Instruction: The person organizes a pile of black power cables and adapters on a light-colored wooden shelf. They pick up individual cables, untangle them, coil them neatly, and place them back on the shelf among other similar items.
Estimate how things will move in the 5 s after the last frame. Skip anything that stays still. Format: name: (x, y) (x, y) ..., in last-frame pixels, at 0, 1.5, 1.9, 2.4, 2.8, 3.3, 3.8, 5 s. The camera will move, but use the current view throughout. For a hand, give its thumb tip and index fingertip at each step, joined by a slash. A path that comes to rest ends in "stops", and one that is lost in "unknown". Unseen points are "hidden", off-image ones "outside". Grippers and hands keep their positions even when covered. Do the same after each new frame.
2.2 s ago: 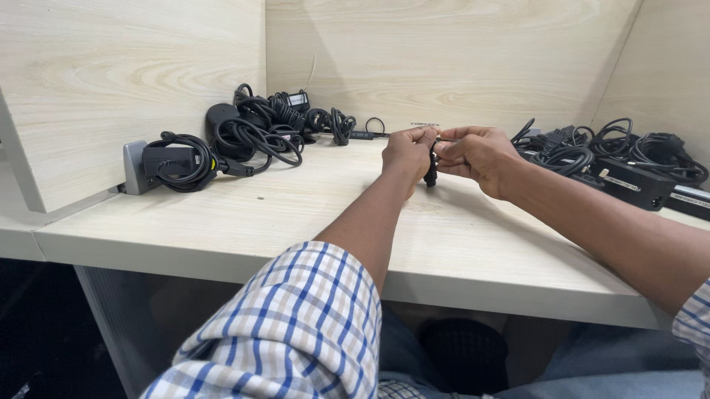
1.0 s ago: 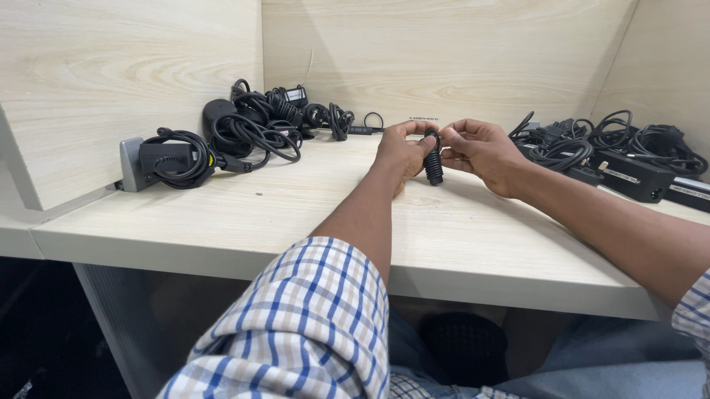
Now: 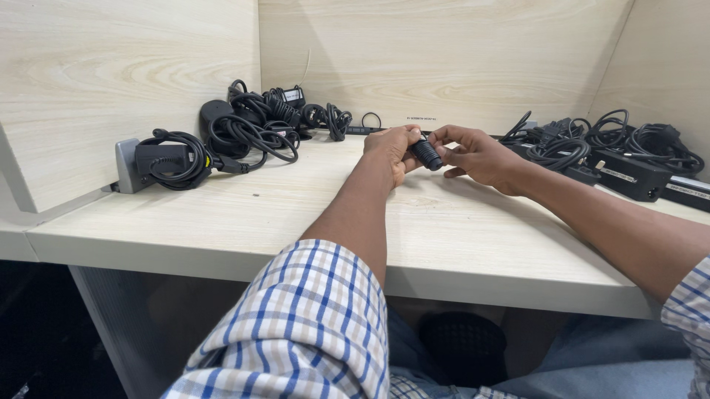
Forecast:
tightly wound black cable: (426, 153) (423, 128) (425, 136) (426, 138) (432, 144) (433, 147) (439, 149) (647, 130)
left hand: (416, 129)/(420, 127) (413, 135)/(422, 128) (408, 110)/(413, 131) (407, 127)/(412, 136) (413, 140)/(415, 141) (416, 141)/(416, 143) (424, 142)/(423, 145) (649, 169)/(665, 150)
right hand: (435, 149)/(425, 149) (494, 91)/(459, 105) (454, 134)/(447, 135) (458, 128)/(444, 138) (479, 123)/(456, 140) (478, 118)/(454, 142) (463, 141)/(456, 150) (656, 134)/(664, 144)

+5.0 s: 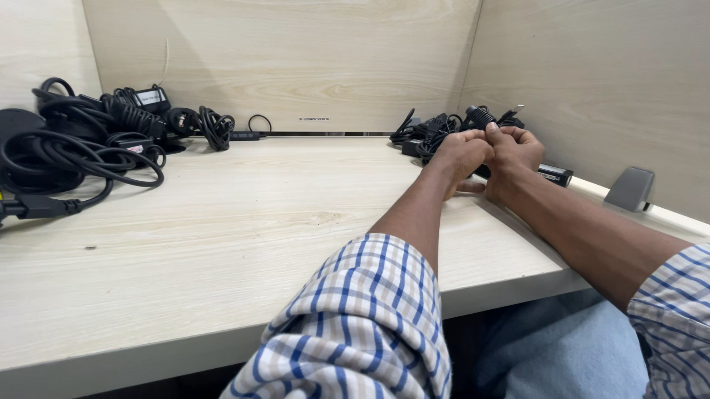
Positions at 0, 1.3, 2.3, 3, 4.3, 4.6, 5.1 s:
tightly wound black cable: (484, 121) (437, 120) hidden hidden hidden hidden hidden
looped black power cord with large plug: (69, 164) (69, 164) (69, 164) (69, 164) (69, 164) (69, 164) outside
left hand: (490, 156)/(498, 138) (429, 156)/(434, 153) (346, 146)/(342, 148) (244, 162)/(234, 162) (145, 189)/(103, 185) (133, 196)/(48, 186) (123, 215)/(80, 214)
right hand: (491, 124)/(498, 131) (419, 125)/(417, 128) (335, 138)/(331, 143) (231, 160)/(224, 161) (136, 196)/(125, 190) (127, 203)/(112, 195) (127, 202)/(115, 199)

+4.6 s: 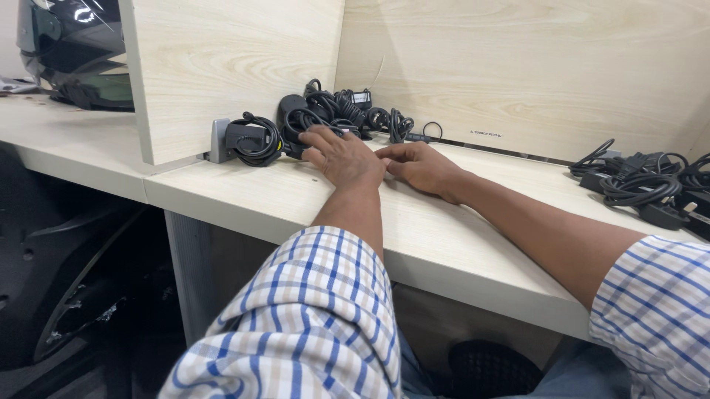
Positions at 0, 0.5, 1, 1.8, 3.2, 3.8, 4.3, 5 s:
looped black power cord with large plug: (304, 124) (306, 130) (378, 146) (469, 173) (489, 177) stops
left hand: (386, 163)/(344, 143) (376, 174)/(353, 166) (432, 177)/(423, 161) (462, 171)/(450, 175) (488, 164)/(481, 143) (485, 166)/(477, 152) (483, 170)/(476, 159) (482, 170)/(475, 160)
right hand: (386, 165)/(375, 158) (387, 165)/(376, 161) (443, 154)/(432, 150) (488, 157)/(474, 145) (510, 150)/(515, 168) (495, 169)/(491, 167) (503, 182)/(487, 173) (501, 183)/(486, 175)

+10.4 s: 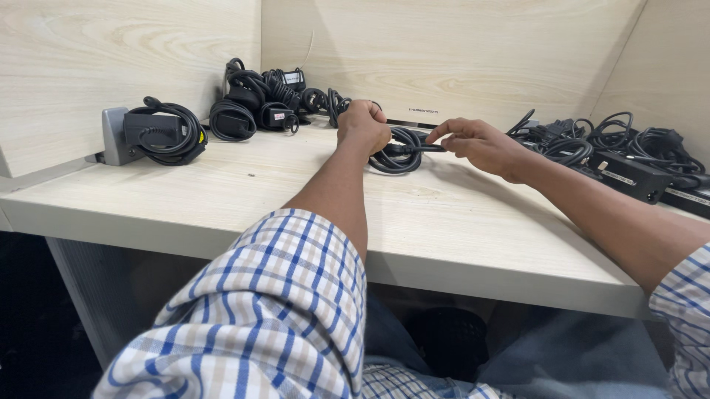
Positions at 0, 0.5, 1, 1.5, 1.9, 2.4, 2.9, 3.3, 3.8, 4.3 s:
looped black power cord with large plug: (397, 151) (399, 153) (399, 154) (407, 144) (417, 150) (408, 163) (424, 168) (416, 167) (430, 170) (435, 166)
left hand: (383, 135)/(382, 124) (385, 134)/(388, 128) (380, 135)/(388, 129) (391, 128)/(383, 121) (405, 131)/(403, 125) (401, 134)/(398, 131) (411, 158)/(410, 132) (405, 150)/(399, 126) (406, 162)/(412, 131) (412, 163)/(413, 131)
right hand: (442, 143)/(429, 144) (433, 152)/(418, 151) (436, 158)/(441, 173) (461, 157)/(455, 147) (459, 158)/(460, 144) (418, 154)/(434, 156) (427, 162)/(427, 144) (439, 171)/(431, 155) (452, 159)/(456, 158) (433, 134)/(434, 140)

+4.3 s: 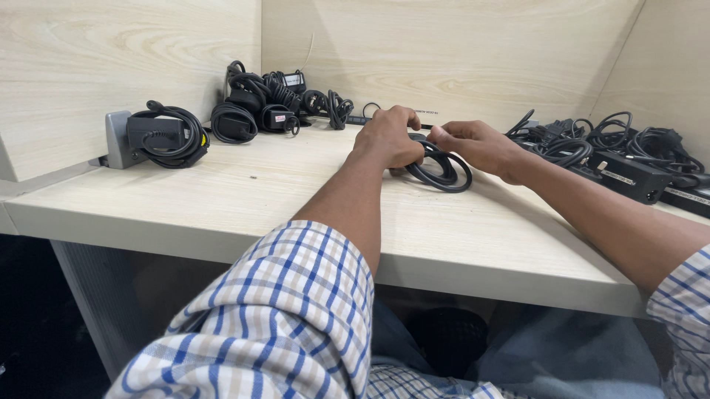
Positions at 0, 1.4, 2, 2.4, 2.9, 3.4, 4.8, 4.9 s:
looped black power cord with large plug: (436, 165) (439, 152) (437, 159) (434, 164) (445, 169) (441, 167) (444, 150) (443, 150)
left hand: (414, 161)/(415, 130) (417, 151)/(402, 134) (406, 158)/(408, 136) (415, 159)/(422, 113) (423, 158)/(428, 108) (429, 158)/(393, 128) (426, 139)/(418, 139) (425, 138)/(414, 138)
right hand: (434, 132)/(435, 139) (450, 133)/(444, 140) (445, 145)/(449, 142) (429, 161)/(419, 144) (435, 164)/(433, 147) (431, 157)/(423, 149) (456, 137)/(449, 142) (454, 143)/(449, 141)

